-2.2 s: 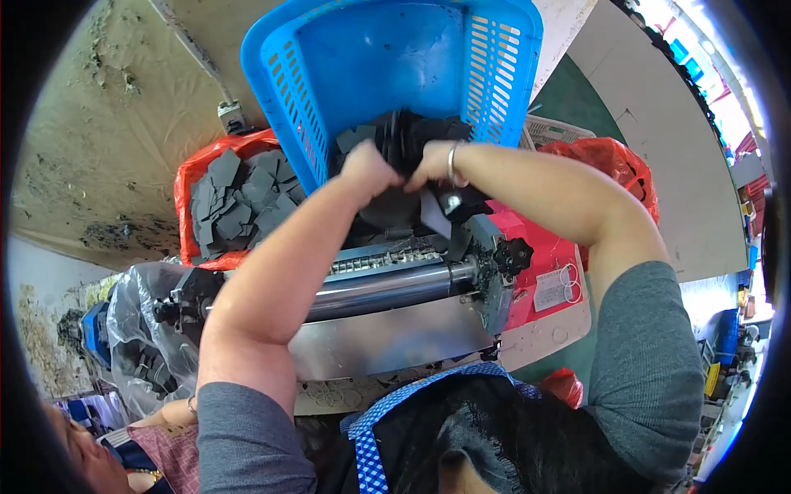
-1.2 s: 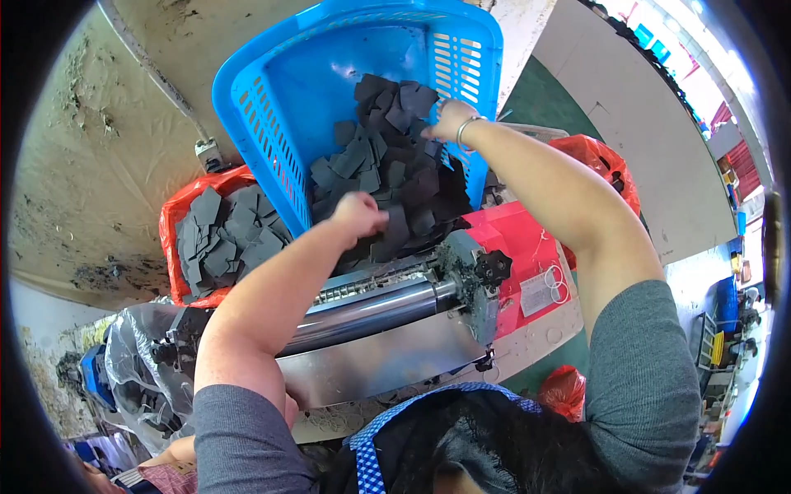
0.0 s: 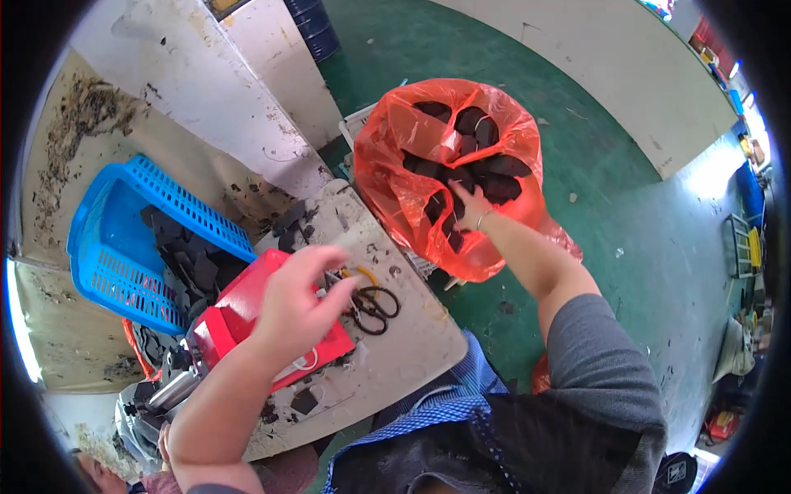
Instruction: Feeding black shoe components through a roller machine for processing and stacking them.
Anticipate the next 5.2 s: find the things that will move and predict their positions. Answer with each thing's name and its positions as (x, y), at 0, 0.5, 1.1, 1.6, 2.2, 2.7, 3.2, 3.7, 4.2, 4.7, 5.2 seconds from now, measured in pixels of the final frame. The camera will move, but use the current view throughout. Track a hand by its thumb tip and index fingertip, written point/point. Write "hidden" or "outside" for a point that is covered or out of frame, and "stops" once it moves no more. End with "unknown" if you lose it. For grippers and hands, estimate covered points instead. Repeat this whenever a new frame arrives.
banded bundles of black pieces: hidden (423, 178) (425, 187) (432, 176) (450, 192) (441, 173) (427, 183) (441, 191) (444, 238) (289, 462) (222, 442)
thick stack of black pieces: hidden (456, 202) (454, 203) (488, 214) (463, 235) (467, 228) (462, 221) (484, 220) (510, 242) (325, 443) (260, 428)
white rubber band: hidden hidden hidden (468, 222) (465, 239) (467, 240) (465, 228) (488, 236) (516, 282) (335, 447) (260, 426)
left hand: (351, 279)/(346, 257) (433, 227)/(411, 231) (428, 205)/(401, 178) (445, 188)/(436, 187) (458, 205)/(437, 201) (438, 188)/(437, 182) (413, 196)/(421, 193) (421, 210)/(434, 204) (414, 261)/(425, 228) (290, 474)/(296, 462) (226, 453)/(230, 444)
right hand: (459, 228)/(457, 181) (461, 229)/(449, 195) (454, 229)/(452, 198) (495, 228)/(492, 202) (486, 234)/(463, 230) (491, 226)/(468, 218) (485, 212)/(466, 205) (508, 210)/(484, 193) (527, 244)/(487, 208) (316, 425)/(306, 431) (257, 417)/(257, 415)

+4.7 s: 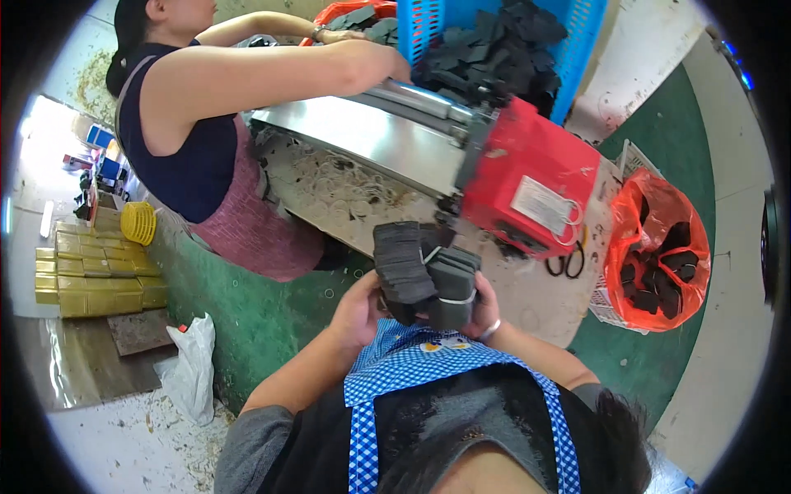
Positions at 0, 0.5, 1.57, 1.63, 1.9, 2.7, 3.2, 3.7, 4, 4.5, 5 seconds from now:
banded bundles of black pieces: (403, 263) (311, 166) (325, 175) stops
thick stack of black pieces: (452, 288) (363, 200) (346, 204) (333, 196) (315, 186) (366, 231) (356, 244) (360, 218) (345, 169) (381, 182) (405, 204)
white rubber band: (455, 300) (365, 199) (338, 192) (336, 191) (325, 188) (366, 233) (343, 232) (438, 196) (512, 262) hidden hidden
left hand: (381, 272)/(400, 269) (293, 175)/(308, 174) (322, 219)/(328, 186) (319, 210)/(338, 182) (313, 177)/(344, 186) (335, 259)/(383, 237) (329, 273)/(374, 241) (304, 241)/(374, 221) (304, 181)/(371, 176) (339, 196)/(389, 186) (372, 223)/(398, 200)
right hand: (481, 270)/(443, 258) (384, 191)/(376, 189) (362, 192)/(364, 201) (351, 184)/(344, 195) (337, 203)/(342, 183) (393, 234)/(393, 254) (355, 208)/(369, 217) (441, 181)/(442, 199) (495, 273)/(500, 277) (502, 271)/(522, 268) (407, 232)/(438, 217)

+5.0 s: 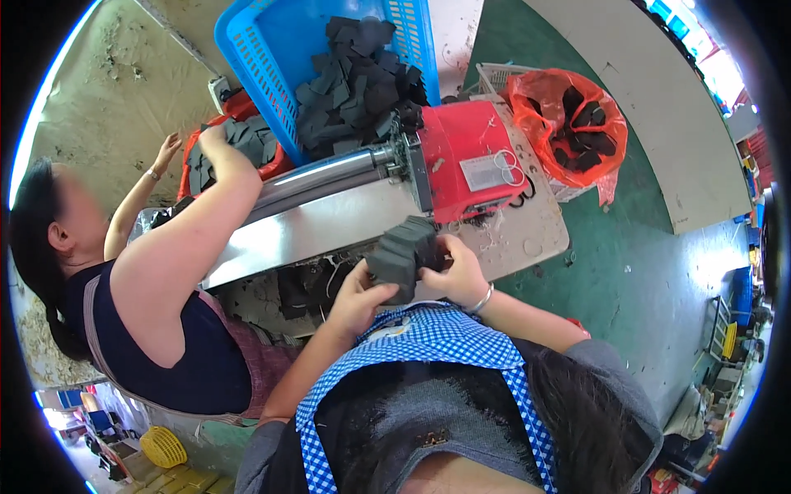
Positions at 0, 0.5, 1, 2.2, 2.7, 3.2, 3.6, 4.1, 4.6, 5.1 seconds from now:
thick stack of black pieces: (403, 257) (361, 264) (322, 263) (294, 236) stops
small stack of black pieces: hidden (461, 179) (470, 159) stops
left hand: (398, 291)/(395, 259) (369, 268)/(376, 254) (323, 271)/(331, 252) (297, 246)/(298, 233) stops
right hand: (422, 273)/(428, 245) (476, 194)/(481, 172) (472, 166)/(484, 154) (354, 194)/(354, 200) (340, 210)/(347, 216) (345, 205)/(349, 213) (347, 209)/(353, 218) (346, 217)/(350, 227) (343, 210)/(350, 216) (335, 220)/(343, 227)

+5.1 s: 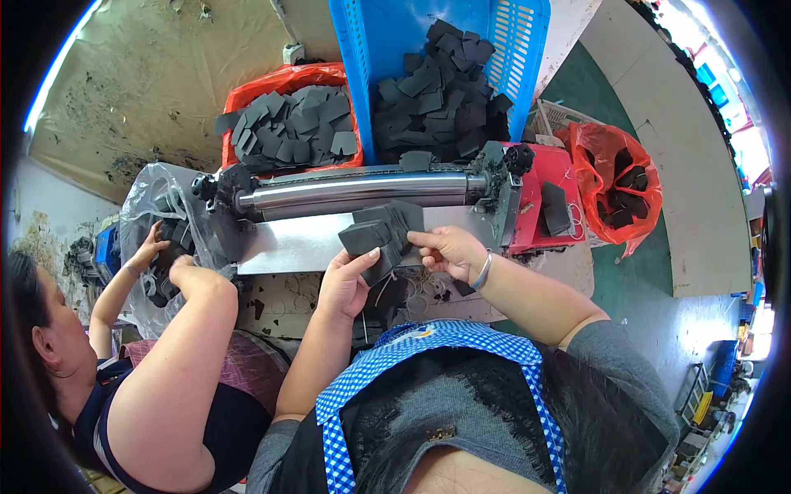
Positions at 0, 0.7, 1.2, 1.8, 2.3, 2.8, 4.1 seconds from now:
flat black shoe piece: (409, 219) (437, 196) (434, 207) hidden hidden hidden hidden
left hand: (377, 253)/(378, 240) (379, 256)/(378, 244) (366, 267)/(364, 252) (373, 267)/(373, 253) (378, 259)/(381, 247) stops
right hand: (417, 234)/(420, 242) (409, 237)/(410, 242) (421, 247)/(427, 242) (412, 250)/(408, 255) (410, 246)/(414, 251) (420, 236)/(423, 244) (409, 244)/(412, 250)

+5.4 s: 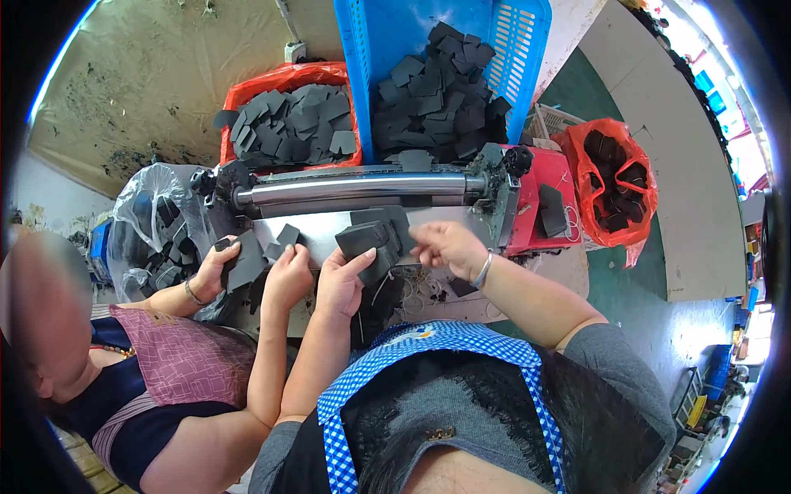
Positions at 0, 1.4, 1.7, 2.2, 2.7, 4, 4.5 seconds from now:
right hand: (425, 221)/(424, 232) (420, 217)/(418, 229) (407, 239)/(414, 248) (402, 251)/(408, 256) (413, 232)/(414, 241) stops

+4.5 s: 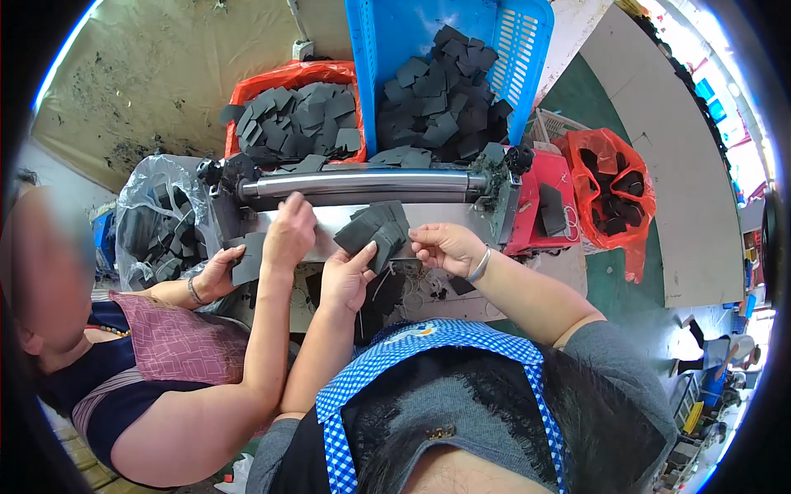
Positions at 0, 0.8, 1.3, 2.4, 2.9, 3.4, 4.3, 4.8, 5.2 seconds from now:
flat black shoe piece: hidden (409, 223) (418, 209) hidden hidden hidden hidden hidden hidden
right hand: (417, 230)/(417, 236) (425, 223)/(423, 234) (422, 214)/(420, 226) (428, 209)/(425, 218) (417, 216)/(417, 225) (418, 212)/(418, 221) (414, 227)/(414, 234) (413, 229)/(411, 235) (405, 232)/(405, 236)

